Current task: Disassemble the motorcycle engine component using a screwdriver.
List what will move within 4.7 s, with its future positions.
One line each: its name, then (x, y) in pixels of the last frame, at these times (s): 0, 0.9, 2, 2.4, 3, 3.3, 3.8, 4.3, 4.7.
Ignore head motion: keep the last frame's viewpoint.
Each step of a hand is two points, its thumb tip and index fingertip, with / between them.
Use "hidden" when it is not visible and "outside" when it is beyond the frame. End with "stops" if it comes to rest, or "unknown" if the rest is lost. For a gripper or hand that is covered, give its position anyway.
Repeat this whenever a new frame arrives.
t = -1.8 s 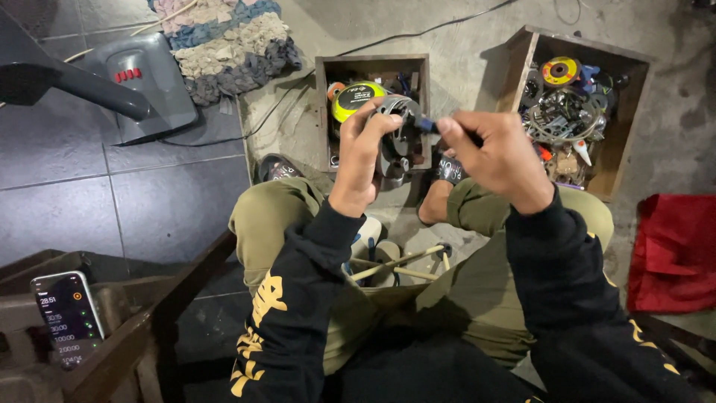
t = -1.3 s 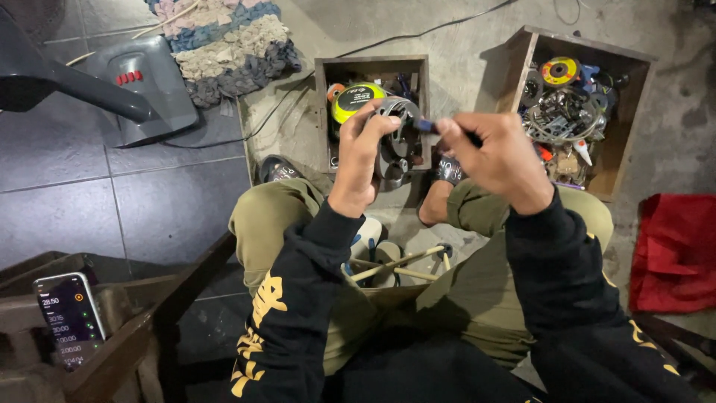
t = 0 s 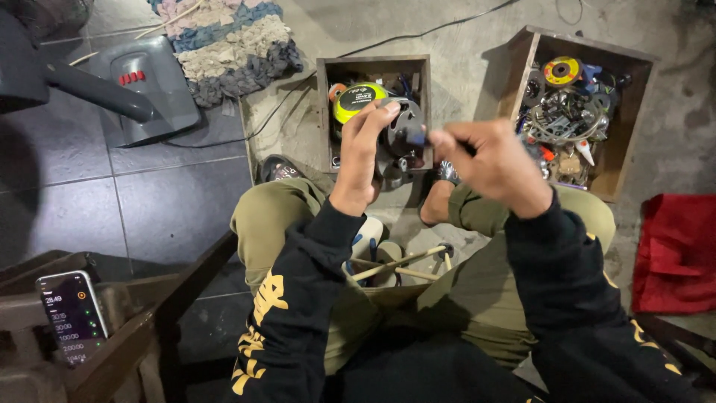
left hand: (395, 105)/(397, 111) (397, 103)/(399, 119) (402, 101)/(400, 98) (403, 102)/(406, 104) (401, 102)/(401, 100) (401, 102)/(405, 100) (391, 102)/(393, 102) (406, 106)/(411, 104) (417, 116)/(411, 101)
right hand: (438, 138)/(445, 168) (438, 125)/(442, 154) (433, 134)/(442, 164) (426, 141)/(436, 169) (426, 148)/(438, 173) (426, 147)/(435, 173) (429, 135)/(444, 166) (438, 123)/(439, 163) (446, 117)/(441, 154)

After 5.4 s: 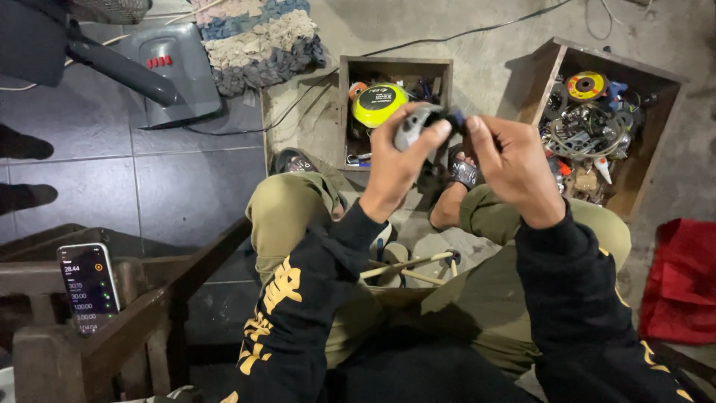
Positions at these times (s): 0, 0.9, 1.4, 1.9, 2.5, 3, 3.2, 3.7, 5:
round grey metal engine component: (425, 137) (421, 134) (428, 138) (424, 136) (425, 142) (427, 140) (424, 138) (424, 138) (436, 100)
blue-handled hand tool: (483, 134) (469, 150) (470, 160) (481, 141) (469, 154) (481, 140) (486, 135) (486, 130) hidden
left hand: (457, 124)/(446, 108) (433, 106)/(429, 105) (436, 117)/(439, 121) (437, 119)/(436, 125) (439, 113)/(436, 111) (440, 116)/(438, 110) (440, 120)/(437, 105) (436, 120)/(433, 108) (436, 67)/(452, 67)
right hand: (474, 120)/(476, 161) (453, 140)/(463, 168) (444, 160)/(457, 172) (459, 136)/(471, 145) (444, 156)/(453, 156) (458, 143)/(467, 143) (458, 131)/(466, 136) (462, 126)/(467, 134) unknown

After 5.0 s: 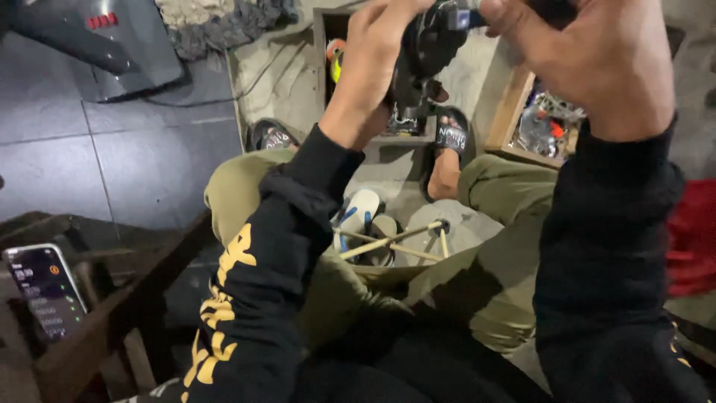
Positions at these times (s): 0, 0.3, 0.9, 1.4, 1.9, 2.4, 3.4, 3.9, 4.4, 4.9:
round grey metal engine component: (427, 47) (417, 58) (419, 67) (415, 68) (414, 72) (417, 72) (413, 74) (414, 75) (414, 83) (412, 76)
blue-handled hand tool: hidden (485, 66) (476, 79) (466, 89) (472, 78) (485, 60) (464, 88) (471, 80) (477, 75) (467, 83)
left hand: (427, 2)/(448, 1) (419, 20)/(438, 28) (417, 23)/(434, 33) (414, 27)/(427, 32) (414, 31)/(427, 29) (414, 30)/(424, 32) (412, 30)/(422, 32) (417, 31)/(427, 34) (410, 37)/(419, 40) (414, 32)/(424, 33)

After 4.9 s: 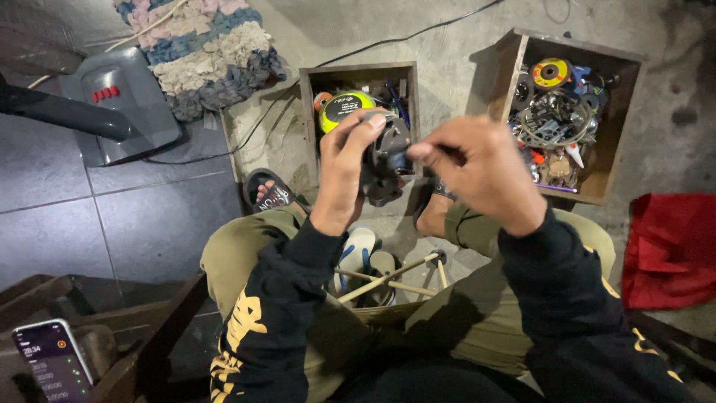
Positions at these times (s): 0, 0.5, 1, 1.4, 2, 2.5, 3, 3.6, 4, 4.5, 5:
blue-handled hand tool: (436, 153) (428, 173) (435, 161) (436, 162) (443, 151) (434, 167) (441, 155) (439, 155) (436, 162) (439, 160) (458, 134)
left hand: (383, 117)/(393, 114) (383, 120)/(393, 115) (385, 123)/(397, 122) (384, 123)/(397, 122) (384, 123)/(396, 121) (383, 122)/(397, 121) (383, 120)/(397, 120) (384, 122)/(398, 122) (385, 122)/(398, 121) (386, 122)/(399, 120) (392, 125)/(405, 126)
right hand: (415, 154)/(422, 159) (408, 164)/(416, 169) (414, 156)/(423, 163) (415, 157)/(422, 161) (417, 153)/(431, 159) (413, 160)/(422, 165) (416, 151)/(430, 158) (418, 147)/(432, 161) (412, 158)/(420, 160) (419, 153)/(427, 161) (427, 134)/(446, 147)

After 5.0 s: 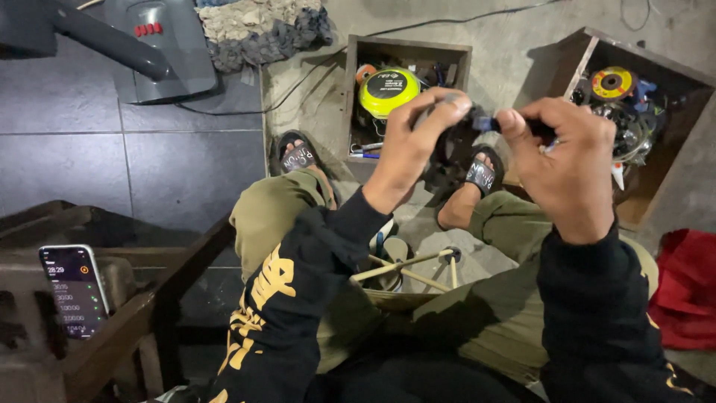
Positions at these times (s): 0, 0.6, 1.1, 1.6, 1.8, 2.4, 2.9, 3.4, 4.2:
blue-handled hand tool: (526, 127) (519, 139) (520, 144) (504, 153) (511, 148) (502, 155) (529, 136) (516, 147) (524, 138)
left hand: (460, 105)/(471, 109) (461, 105)/(471, 107) (457, 102)/(467, 105) (456, 103)/(463, 107) (456, 100)/(465, 107) (460, 98)/(444, 126) (463, 99)/(446, 133) (470, 105)/(461, 128) (459, 111)/(447, 125)
right hand: (493, 121)/(507, 139) (470, 147)/(489, 151) (463, 156)/(485, 154) (455, 161)/(479, 158) (463, 150)/(487, 150) (463, 159)/(484, 153) (479, 142)/(499, 145) (473, 157)/(495, 150) (479, 141)/(499, 136)

